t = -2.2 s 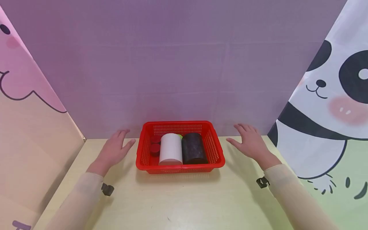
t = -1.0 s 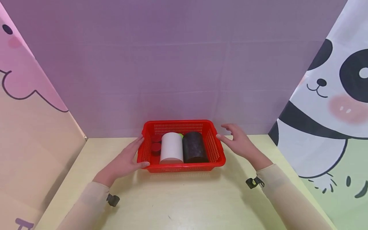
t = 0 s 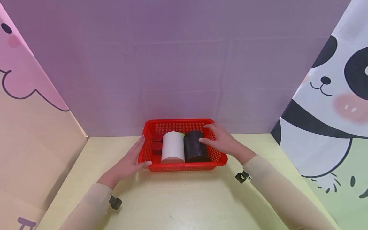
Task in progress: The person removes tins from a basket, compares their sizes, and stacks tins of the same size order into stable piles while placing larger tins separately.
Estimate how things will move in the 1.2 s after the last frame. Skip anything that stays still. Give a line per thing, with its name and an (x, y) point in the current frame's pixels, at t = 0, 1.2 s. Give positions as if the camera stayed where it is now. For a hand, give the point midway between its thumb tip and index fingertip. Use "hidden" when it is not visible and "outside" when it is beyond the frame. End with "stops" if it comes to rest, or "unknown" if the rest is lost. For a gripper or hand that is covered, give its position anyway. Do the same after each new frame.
right hand: (208, 134) (198, 138)

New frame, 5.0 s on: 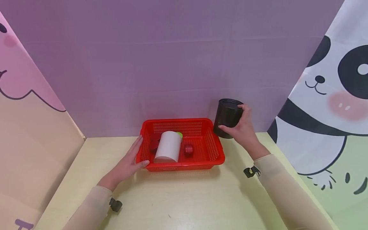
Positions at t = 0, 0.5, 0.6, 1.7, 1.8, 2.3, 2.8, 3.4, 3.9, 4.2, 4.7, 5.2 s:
large black tin: (228, 118) (233, 118) (233, 120) (229, 127) (229, 127) (226, 129) stops
right hand: (235, 116) (239, 117) (239, 118) (234, 127) (234, 127) (232, 129) (234, 130) (232, 131) (233, 130) (233, 130) (238, 124) (229, 121)

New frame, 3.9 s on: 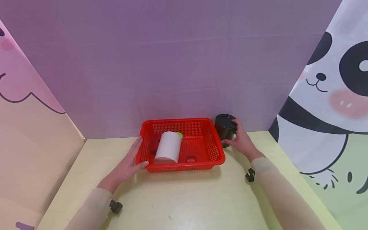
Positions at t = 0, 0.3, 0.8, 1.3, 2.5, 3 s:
right hand: (233, 130) (234, 129) (238, 123) (229, 121) (192, 126) (183, 125)

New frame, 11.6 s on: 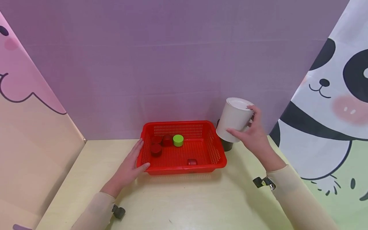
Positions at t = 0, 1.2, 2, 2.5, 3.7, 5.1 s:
large white tin: (234, 120) (258, 117) (260, 119) (254, 125) (248, 132) (247, 133)
right hand: (242, 118) (263, 117) (263, 120) (259, 125) (253, 133) (252, 134)

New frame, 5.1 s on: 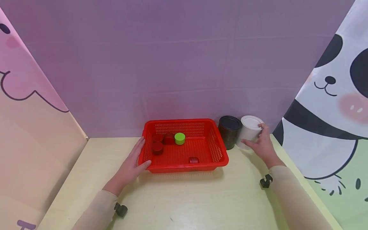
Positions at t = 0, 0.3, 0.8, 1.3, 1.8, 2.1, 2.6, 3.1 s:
right hand: (255, 132) (258, 130) (261, 128) (255, 124) (233, 125) (218, 130) (204, 139) (196, 147)

